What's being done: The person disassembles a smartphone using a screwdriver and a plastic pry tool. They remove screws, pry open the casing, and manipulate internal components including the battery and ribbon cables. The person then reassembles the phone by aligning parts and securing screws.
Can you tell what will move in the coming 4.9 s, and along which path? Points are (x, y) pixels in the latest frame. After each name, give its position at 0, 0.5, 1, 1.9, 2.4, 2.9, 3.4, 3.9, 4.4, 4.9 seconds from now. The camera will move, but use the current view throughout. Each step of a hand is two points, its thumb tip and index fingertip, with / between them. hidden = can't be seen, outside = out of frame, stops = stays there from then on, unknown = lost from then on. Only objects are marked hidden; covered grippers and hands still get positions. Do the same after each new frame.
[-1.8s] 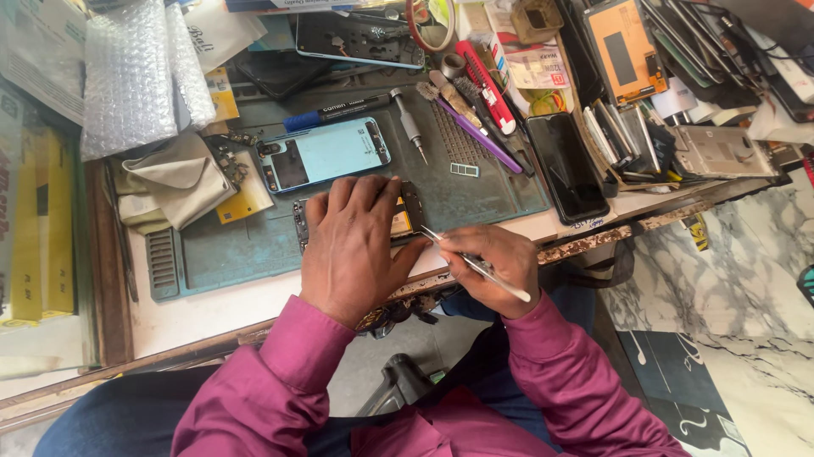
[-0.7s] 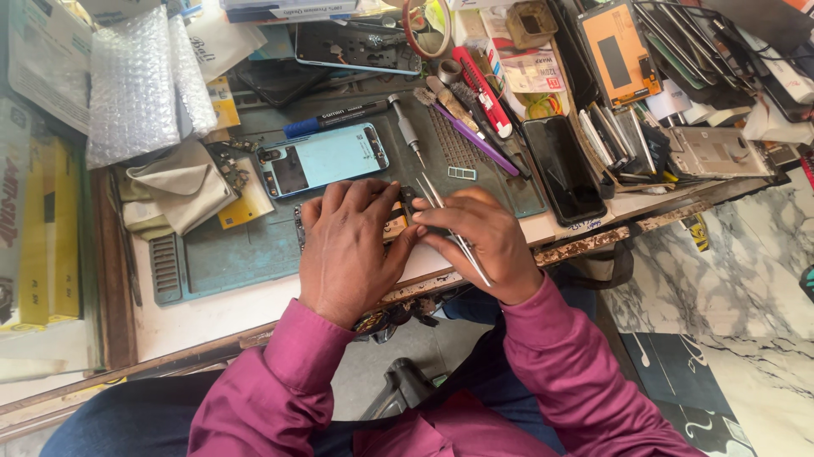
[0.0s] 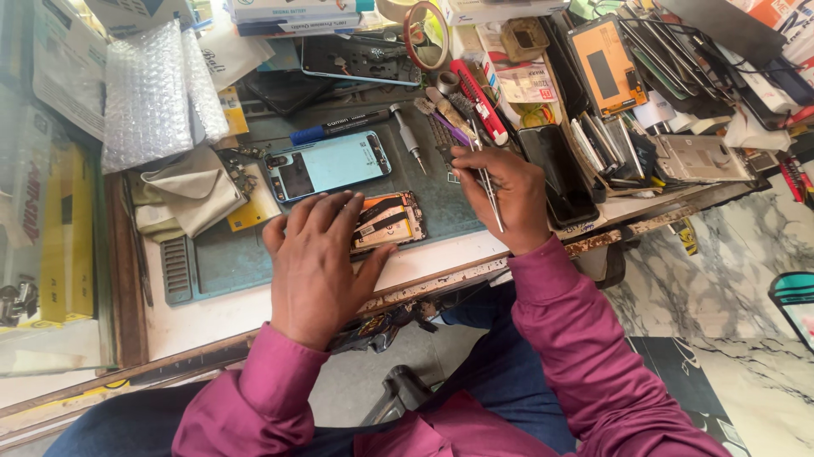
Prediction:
opened smartphone with exposed battery: (379, 221) (363, 233) (345, 237) (338, 244) (343, 243) (344, 242) (345, 244) (343, 244) (341, 245) (337, 249)
perforated metal tweezers: (486, 180) (455, 193) (479, 240) (483, 227) (474, 227) (476, 232) stops
small black phone cover piece: (446, 152) (420, 162) (377, 179) stops
left hand: (391, 248)/(356, 195) (376, 264)/(336, 202) (360, 278)/(323, 197) (352, 287)/(321, 207) (355, 285)/(325, 207) (358, 282)/(325, 206) (360, 282)/(327, 206) (359, 283)/(323, 205) (356, 287)/(320, 207) (353, 290)/(315, 209)
right hand: (460, 169)/(461, 157) (435, 190)/(434, 178) (449, 207)/(451, 178) (443, 216)/(440, 189) (433, 229)/(436, 215) (430, 233)/(432, 228) (429, 236)/(431, 231) (429, 230)/(431, 228) (425, 237)/(428, 233) (425, 237)/(430, 234)

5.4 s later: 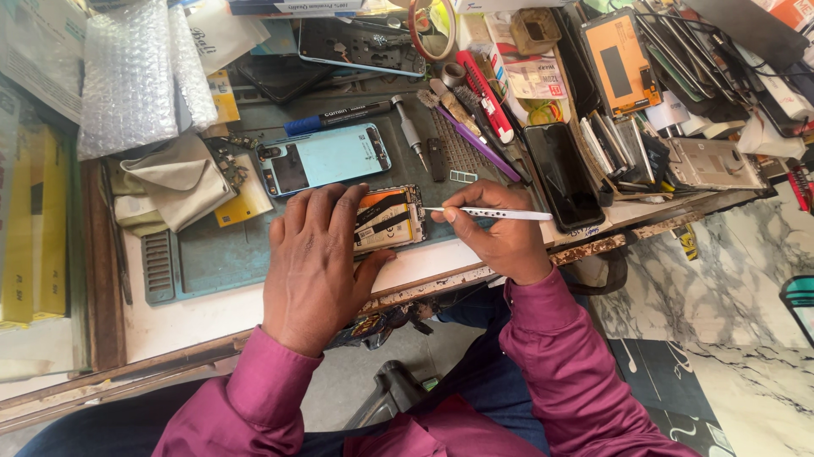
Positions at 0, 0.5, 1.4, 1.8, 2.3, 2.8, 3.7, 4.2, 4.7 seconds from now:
opened smartphone with exposed battery: (376, 218) (369, 220) (358, 224) stops
left hand: (389, 255)/(359, 183) (383, 256)/(351, 183) (373, 262)/(340, 187) stops
right hand: (445, 211)/(449, 209) (446, 211)/(450, 210) (436, 221)/(439, 219) (434, 221)/(439, 219) (435, 220)/(441, 219) (433, 224)/(439, 221) (434, 220)/(441, 220) (435, 225)/(441, 220) (438, 225)/(443, 218)

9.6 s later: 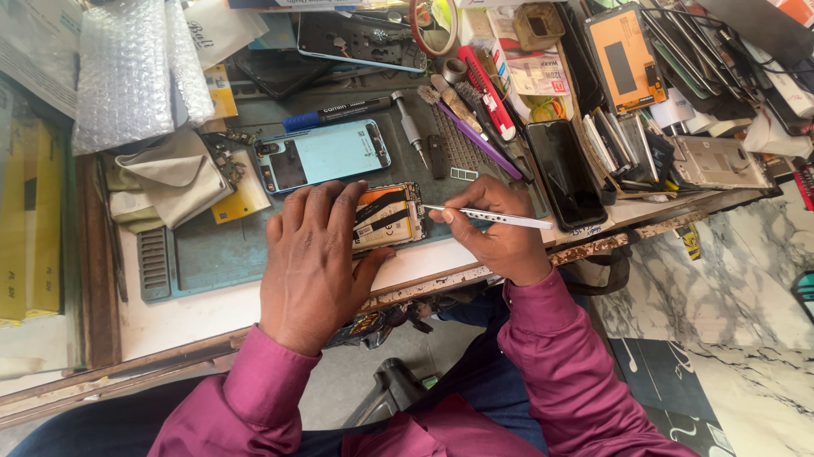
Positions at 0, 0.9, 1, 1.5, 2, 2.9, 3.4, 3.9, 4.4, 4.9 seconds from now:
opened smartphone with exposed battery: (374, 216) (376, 208) (376, 206) (374, 204) (348, 248) (321, 246) (310, 234) (306, 232) stops
perforated metal tweezers: (488, 216) (464, 119) (458, 118) stops
purple toothbrush: (480, 140) (480, 140) (480, 140) (458, 101) (501, 116) (380, 228) (378, 211) (376, 221) (387, 203) (367, 236)
left hand: (389, 253)/(357, 183) (386, 242)/(359, 170) (386, 239)/(360, 168) (388, 243)/(357, 166) (351, 275)/(337, 219) (321, 260)/(320, 219) (310, 251)/(304, 210) (303, 250)/(305, 206) (305, 245)/(302, 202) (307, 245)/(303, 198)
right hand: (445, 212)/(453, 210) (461, 146)/(489, 139) (466, 138)/(493, 137) (463, 128)/(473, 107) (503, 134)/(497, 125) (407, 233)/(390, 235) (400, 218)/(384, 212) (403, 225)/(388, 217) (408, 207)/(389, 201) (393, 245)/(388, 238)

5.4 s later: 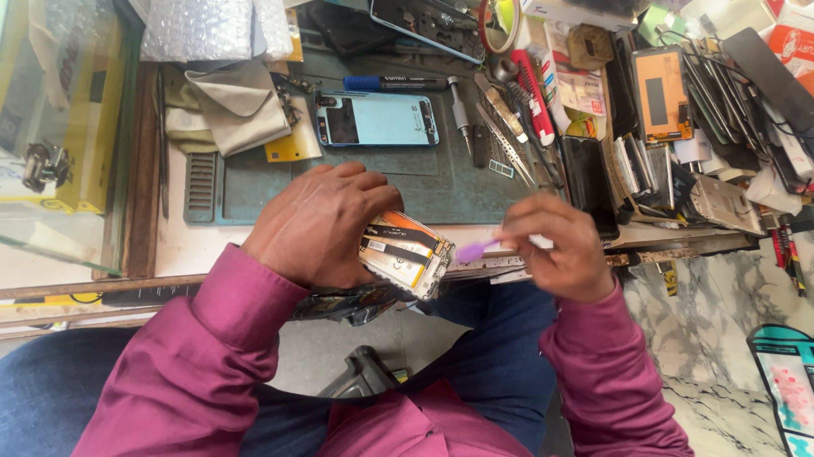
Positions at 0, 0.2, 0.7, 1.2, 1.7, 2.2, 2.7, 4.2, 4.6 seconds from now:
opened smartphone with exposed battery: (389, 246) (387, 246) (389, 246) (394, 248) (394, 250) (395, 250) (394, 251) (387, 268) (386, 291)
purple toothbrush: (502, 239) (468, 280) (490, 245) (479, 264) (489, 251) (492, 258) (472, 280) (467, 294) (486, 293)
left hand: (389, 266)/(388, 215) (386, 269)/(388, 216) (390, 266)/(391, 213) (391, 267)/(392, 216) (392, 266)/(396, 216) (395, 269)/(396, 218) (393, 273)/(395, 219) (387, 284)/(388, 239) (382, 305)/(388, 260)
right hand: (502, 238)/(494, 235) (473, 285)/(474, 275) (487, 249)/(484, 245) (486, 262)/(484, 254) (493, 250)/(488, 244) (490, 253)/(488, 249) (478, 281)/(476, 275) (470, 297)/(473, 290) (483, 290)/(479, 286)

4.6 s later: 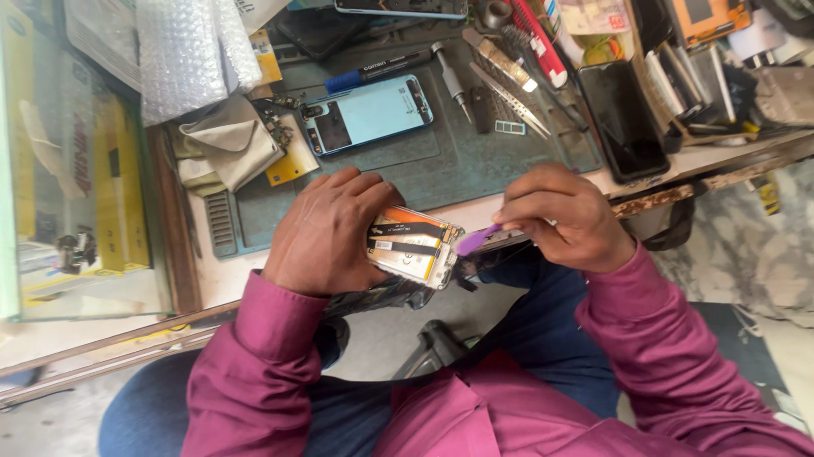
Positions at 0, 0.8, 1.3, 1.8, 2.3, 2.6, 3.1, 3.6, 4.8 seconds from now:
opened smartphone with exposed battery: (396, 242) (404, 253) (405, 256) (407, 256) (407, 258) (407, 259) (405, 258) (406, 258) (412, 277)
purple toothbrush: (502, 225) (503, 235) (486, 268) (507, 231) (491, 266) (493, 266) (486, 250) (498, 240) (494, 285)
left hand: (395, 257)/(390, 212) (399, 270)/(393, 222) (406, 275)/(396, 223) (399, 275)/(398, 226) (402, 277)/(398, 224) (401, 277)/(397, 224) (402, 278)/(398, 225) (403, 280)/(399, 224) (416, 294)/(407, 251)
right hand: (501, 223)/(492, 219) (498, 244)/(493, 241) (495, 275)/(488, 267) (507, 246)/(492, 237) (496, 271)/(488, 265) (498, 271)/(489, 262) (492, 260)/(486, 251) (490, 248)/(487, 241) (505, 288)/(502, 288)

